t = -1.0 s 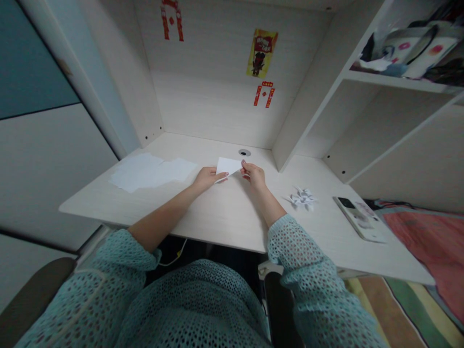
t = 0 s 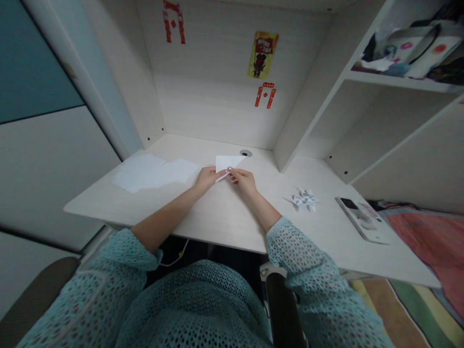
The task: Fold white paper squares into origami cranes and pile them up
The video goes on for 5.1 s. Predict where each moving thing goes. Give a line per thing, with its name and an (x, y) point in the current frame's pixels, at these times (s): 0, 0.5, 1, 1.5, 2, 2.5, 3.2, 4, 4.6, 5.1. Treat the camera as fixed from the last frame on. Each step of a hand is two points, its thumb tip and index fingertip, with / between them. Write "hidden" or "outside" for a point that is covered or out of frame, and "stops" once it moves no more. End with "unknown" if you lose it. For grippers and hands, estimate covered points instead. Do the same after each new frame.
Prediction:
folded white paper square: (226, 163) (223, 176) (220, 174) (209, 165) (218, 171) (217, 170) (217, 169) (218, 177) stops
left hand: (229, 171)/(227, 174) (229, 167)/(226, 169) (225, 166)/(223, 169) (208, 153)/(209, 158) (222, 163)/(222, 166) (220, 161)/(220, 165) (216, 159)/(217, 162) (212, 157)/(214, 159) (224, 168)/(222, 167) (214, 159)/(215, 162)
right hand: (231, 167)/(229, 173) (230, 172)/(229, 176) (225, 170)/(231, 183) (234, 168)/(232, 176) (227, 173)/(226, 176) (229, 172)/(235, 183) (231, 172)/(235, 177) (226, 177)/(226, 179) (225, 176)/(225, 180) (224, 177)/(225, 183)

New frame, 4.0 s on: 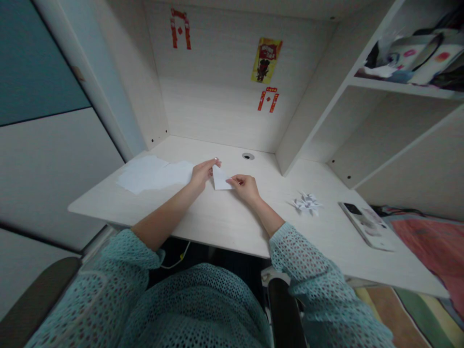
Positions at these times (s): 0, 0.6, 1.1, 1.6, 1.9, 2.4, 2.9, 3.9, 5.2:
folded white paper square: (220, 179) (220, 179) (219, 180) (227, 168) (227, 169) (224, 168) (224, 171) (231, 168) (233, 170)
left hand: (216, 159)/(217, 161) (227, 170)/(225, 169) (217, 162)/(218, 164) (221, 161)/(223, 168) (223, 165)/(223, 169) (220, 164)/(220, 169) (221, 164)/(221, 169) (223, 169)/(224, 167) (228, 169)/(229, 162)
right hand: (228, 179)/(228, 182) (227, 179)/(228, 183) (227, 180)/(227, 186) (233, 172)/(233, 171) (232, 173)/(237, 163) (227, 180)/(229, 172) (235, 173)/(232, 173) (242, 169)/(246, 162) (241, 168)/(242, 167)

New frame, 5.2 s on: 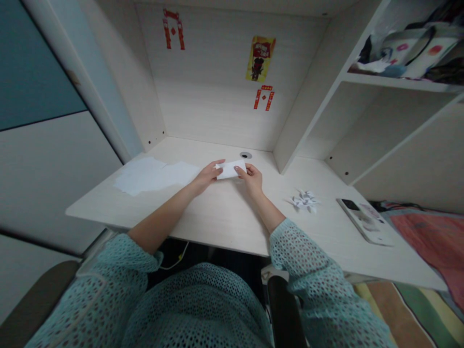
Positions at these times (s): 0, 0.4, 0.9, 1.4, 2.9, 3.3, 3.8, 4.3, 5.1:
left hand: (224, 169)/(226, 162) (231, 179)/(227, 168) (227, 173)/(227, 172) (228, 174)/(227, 166) (228, 176)/(228, 169) (229, 176)/(228, 168) (227, 173)/(227, 166) (224, 170)/(224, 163) (223, 167)/(222, 160)
right hand: (237, 168)/(239, 166) (238, 167)/(242, 164) (230, 175)/(234, 167) (235, 169)/(235, 163) (236, 169)/(237, 165) (236, 168)/(237, 164) (235, 168)/(238, 161) (227, 173)/(229, 182) (228, 173)/(227, 179)

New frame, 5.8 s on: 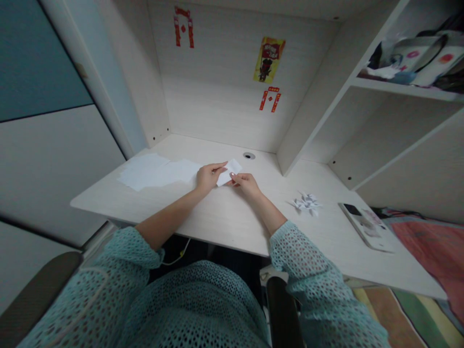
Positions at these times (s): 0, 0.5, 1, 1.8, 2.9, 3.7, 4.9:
folded white paper square: (229, 172) (229, 172) (229, 173) (227, 173) (232, 173) (228, 170) (220, 168)
left hand: (225, 169)/(227, 164) (226, 170)/(227, 164) (226, 170)/(228, 165) (226, 169)/(225, 163) (231, 173)/(224, 176) (230, 169)/(226, 169) (226, 166)/(224, 168)
right hand: (230, 174)/(229, 183) (231, 176)/(234, 182) (235, 171)/(234, 179) (237, 168)/(234, 175) (236, 170)/(242, 182) (236, 172)/(235, 180) (229, 174)/(231, 184)

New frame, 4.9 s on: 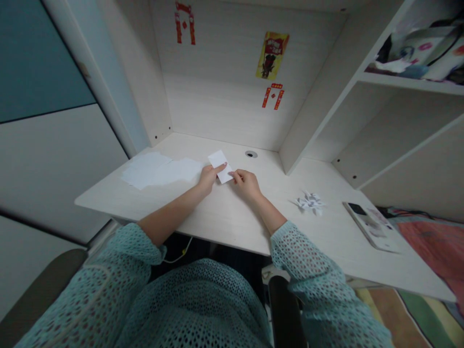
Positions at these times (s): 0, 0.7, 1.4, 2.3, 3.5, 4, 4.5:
right hand: (231, 173)/(233, 183) (229, 176)/(231, 184) (229, 175)/(230, 184) (224, 180)/(227, 188) (237, 171)/(234, 180) (226, 178)/(231, 164) (228, 176)/(230, 167)

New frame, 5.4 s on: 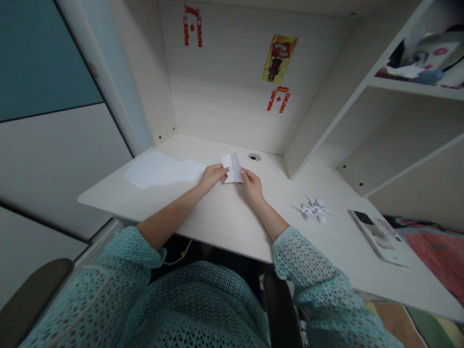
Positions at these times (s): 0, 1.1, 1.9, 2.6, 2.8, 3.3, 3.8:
folded white paper square: (232, 168) (239, 171) (240, 170) (233, 178) stops
right hand: (241, 172)/(237, 169) (249, 173)/(247, 171) (240, 175)/(240, 173) (239, 174)/(239, 172) (242, 172)/(242, 168) (242, 173)/(242, 168) (237, 173)/(237, 175)

